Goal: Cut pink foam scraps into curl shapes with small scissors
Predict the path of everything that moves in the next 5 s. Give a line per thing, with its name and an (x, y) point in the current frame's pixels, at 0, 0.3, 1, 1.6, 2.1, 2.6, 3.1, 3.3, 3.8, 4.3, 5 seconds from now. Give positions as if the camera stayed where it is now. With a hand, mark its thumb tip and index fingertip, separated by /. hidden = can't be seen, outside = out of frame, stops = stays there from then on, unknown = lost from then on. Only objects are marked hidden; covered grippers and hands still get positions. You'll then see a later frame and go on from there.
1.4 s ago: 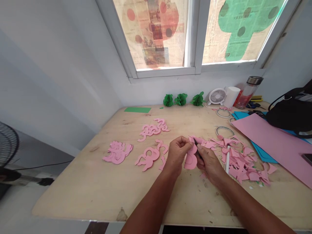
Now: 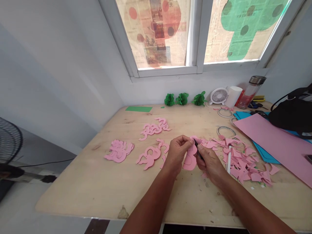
curved pink foam piece: (190, 157) (188, 157) (186, 159) (187, 150) (192, 146) (198, 143) (192, 134) (189, 133) (191, 136) stops
small black scissors: (197, 146) (196, 147) (195, 148) (202, 147) (204, 146) (215, 141) (205, 146) (202, 147) stops
left hand: (195, 141)/(192, 144) (195, 141)/(191, 145) (194, 143)/(191, 147) (190, 140)/(189, 143) (188, 136)/(187, 139) (197, 141)/(194, 143) (190, 137)/(187, 140) (188, 136)/(186, 138) (192, 138)/(189, 140) stops
right hand: (198, 146)/(199, 159) (198, 146)/(195, 158) (197, 146)/(194, 158) (203, 143)/(197, 152) (195, 149)/(201, 154) (204, 141)/(208, 146) (206, 140)/(200, 148) (203, 142)/(197, 150) stops

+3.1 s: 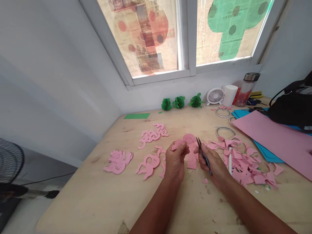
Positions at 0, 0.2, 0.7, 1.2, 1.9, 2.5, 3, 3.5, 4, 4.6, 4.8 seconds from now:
curved pink foam piece: (188, 140) (185, 139) (187, 142) (187, 142) (187, 143) (186, 143) (185, 143) (182, 142) (179, 141) (185, 140) (187, 142)
small black scissors: (202, 151) (199, 152) (198, 151) (198, 150) (198, 150) (197, 151) (197, 150) (195, 151) stops
left hand: (186, 143)/(183, 146) (184, 142)/(182, 144) (188, 144)/(186, 146) (190, 145)/(187, 148) (190, 144)/(188, 147) (188, 144)/(187, 147) (186, 143)/(186, 145) (183, 142)/(182, 144) (179, 141)/(179, 145) (184, 144)/(183, 145) (188, 145)/(186, 148)
right hand: (203, 145)/(197, 153) (199, 147)/(194, 156) (199, 147)/(195, 157) (199, 147)/(196, 156) (198, 147)/(196, 157) (197, 147)/(195, 158) (197, 148)/(194, 158) (195, 149)/(194, 160) stops

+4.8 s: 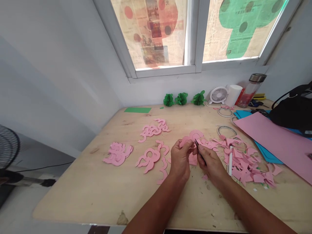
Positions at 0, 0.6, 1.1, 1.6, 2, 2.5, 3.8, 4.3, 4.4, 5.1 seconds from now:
curved pink foam piece: (191, 138) (194, 139) (193, 139) (193, 139) (193, 139) (194, 139) (194, 141) (192, 142) stops
right hand: (199, 146)/(196, 156) (199, 146)/(201, 161) (198, 145)/(201, 161) (198, 146)/(200, 161) (198, 146)/(200, 160) (198, 146)/(201, 160) (197, 146)/(194, 157) stops

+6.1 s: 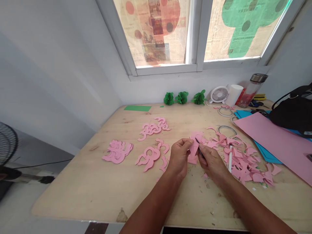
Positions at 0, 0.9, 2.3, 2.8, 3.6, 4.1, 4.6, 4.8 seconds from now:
small black scissors: (199, 147) (201, 149) (202, 151) (203, 151) (203, 150) (200, 145) (196, 141) (197, 141)
left hand: (194, 141)/(192, 145) (197, 142)/(194, 147) (198, 144)/(194, 149) (199, 145)/(196, 150) (198, 145)/(195, 150) (196, 142)/(194, 145) stops

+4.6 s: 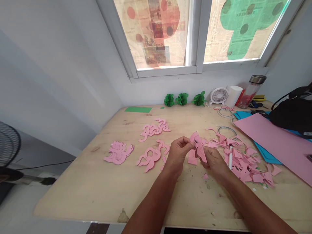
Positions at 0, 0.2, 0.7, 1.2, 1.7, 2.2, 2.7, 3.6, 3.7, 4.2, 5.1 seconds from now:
curved pink foam piece: (197, 143) (197, 143) (197, 142) (197, 141) (198, 141) (198, 141) (199, 142) (199, 144) (201, 145) (197, 142) (199, 156)
small black scissors: (196, 142) (197, 142) hidden hidden hidden (199, 143) (199, 144) (210, 140) (211, 142) (218, 141) (211, 144)
left hand: (196, 143)/(194, 147) (196, 142)/(194, 147) (195, 142)/(193, 146) (196, 141)/(194, 147) (198, 142)/(195, 148) (198, 142)/(197, 148) (199, 142)/(196, 148) (197, 143)/(193, 147) (200, 145)/(196, 149) (193, 141)/(190, 145) (200, 149)/(199, 152)
right hand: (200, 146)/(199, 158) (200, 146)/(201, 158) (197, 150)/(199, 159) (198, 150)/(199, 158) (199, 147)/(199, 158) (198, 150)/(201, 157) (199, 150)/(200, 157) (204, 143)/(204, 147) (204, 144)/(203, 145) (208, 140)/(208, 141) (203, 145)/(204, 150)

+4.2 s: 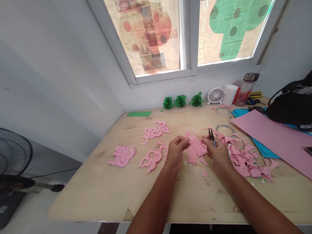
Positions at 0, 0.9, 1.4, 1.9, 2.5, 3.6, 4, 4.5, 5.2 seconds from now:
curved pink foam piece: (193, 141) (196, 154) (190, 155) (195, 143) (187, 140) (184, 139) stops
small black scissors: (213, 138) (206, 142) (203, 141) (214, 140) (206, 144) (195, 148) stops
left hand: (189, 139)/(187, 144) (196, 147)/(195, 150) (191, 147)/(190, 148) (188, 137)/(186, 135) (191, 140)/(192, 143) (189, 139)/(190, 141) (187, 139)/(189, 140) stops
right hand: (203, 138)/(204, 139) (198, 144)/(201, 148) (198, 144)/(198, 149) (206, 138)/(210, 143) (204, 140)/(201, 145) (196, 143)/(193, 154) stops

